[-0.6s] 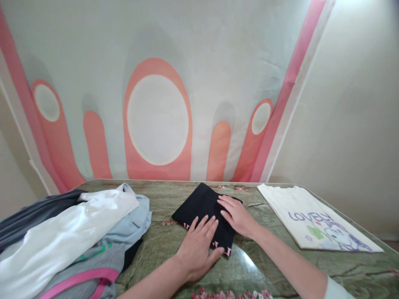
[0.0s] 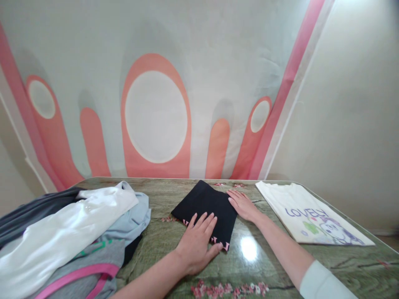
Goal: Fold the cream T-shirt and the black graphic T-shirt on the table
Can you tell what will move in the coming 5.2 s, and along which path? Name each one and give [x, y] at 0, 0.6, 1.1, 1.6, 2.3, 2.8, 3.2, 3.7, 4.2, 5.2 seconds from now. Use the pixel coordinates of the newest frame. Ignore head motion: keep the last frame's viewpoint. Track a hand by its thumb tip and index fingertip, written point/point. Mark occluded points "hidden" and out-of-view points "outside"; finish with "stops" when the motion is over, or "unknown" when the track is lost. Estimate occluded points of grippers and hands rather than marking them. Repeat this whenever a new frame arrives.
black T-shirt with pink lettering: [207, 211] [207, 211] [207, 210] [210, 204] [211, 200] stops
right hand: [230, 200]/[226, 193] [235, 198]/[234, 194] [231, 199]/[233, 199] [234, 200]/[235, 198] [229, 221]/[222, 210] [240, 211]/[225, 204] [247, 210]/[228, 203] [247, 205]/[234, 197] [225, 226]/[224, 207] [215, 217]/[216, 200]

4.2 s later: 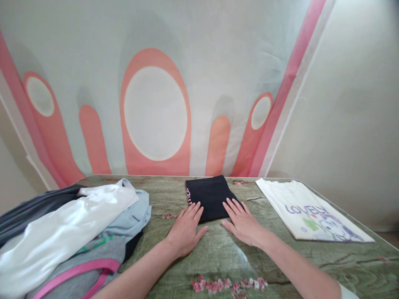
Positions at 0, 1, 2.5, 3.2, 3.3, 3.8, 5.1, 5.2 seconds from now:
black T-shirt with pink lettering: [211, 198] [211, 198] [210, 199] [211, 208] stops
left hand: [207, 228]/[206, 209] [207, 230]/[204, 208] [192, 225]/[196, 223] [206, 225]/[210, 218] [193, 213]/[196, 205] [183, 209]/[182, 203] [182, 214]/[176, 215] [181, 214]/[175, 217]
right hand: [224, 222]/[224, 204] [215, 214]/[216, 197] [236, 213]/[232, 215] [245, 199]/[241, 199] [245, 198]/[241, 197] [232, 210]/[234, 201] [238, 202]/[241, 196] [239, 202]/[242, 198]

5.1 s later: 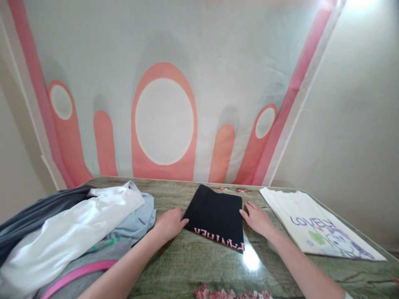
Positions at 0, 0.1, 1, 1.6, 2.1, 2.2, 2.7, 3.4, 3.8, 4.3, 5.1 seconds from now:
black T-shirt with pink lettering: [215, 214] [215, 215] [222, 212] [222, 213] [222, 215] [222, 215] [222, 215] [222, 217] [219, 208] stops
left hand: [186, 219]/[180, 219] [185, 218]/[179, 221] [213, 258]/[215, 261] [190, 213]/[195, 201] [190, 211]/[192, 212] [189, 212]/[191, 212] [202, 226]/[207, 211] [203, 229]/[205, 211] [202, 229]/[204, 211] [195, 222]/[198, 207] [201, 223]/[205, 210]
right hand: [242, 209]/[245, 204] [243, 210]/[246, 206] [255, 213]/[250, 212] [241, 216]/[241, 206] [242, 210]/[238, 200] [241, 210]/[237, 200] [219, 222]/[216, 207] [249, 201]/[252, 196] [238, 192]/[240, 188] [236, 224]/[235, 213] [230, 228]/[223, 224]

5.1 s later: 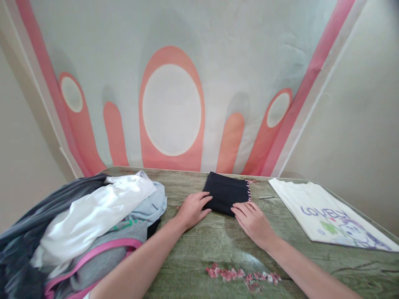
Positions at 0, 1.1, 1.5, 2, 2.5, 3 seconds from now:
black T-shirt with pink lettering: [228, 194] [227, 193] [228, 196] [237, 211] [234, 210] [233, 212]
left hand: [211, 210]/[214, 197] [216, 212]/[219, 197] [215, 211]/[215, 195] [208, 206]/[213, 195] [236, 240]/[240, 219] [236, 241]/[239, 220]
right hand: [238, 215]/[232, 211] [252, 213]/[246, 211] [254, 221]/[248, 223] [235, 242]/[237, 251] [244, 213]/[238, 200] [251, 203]/[250, 193]

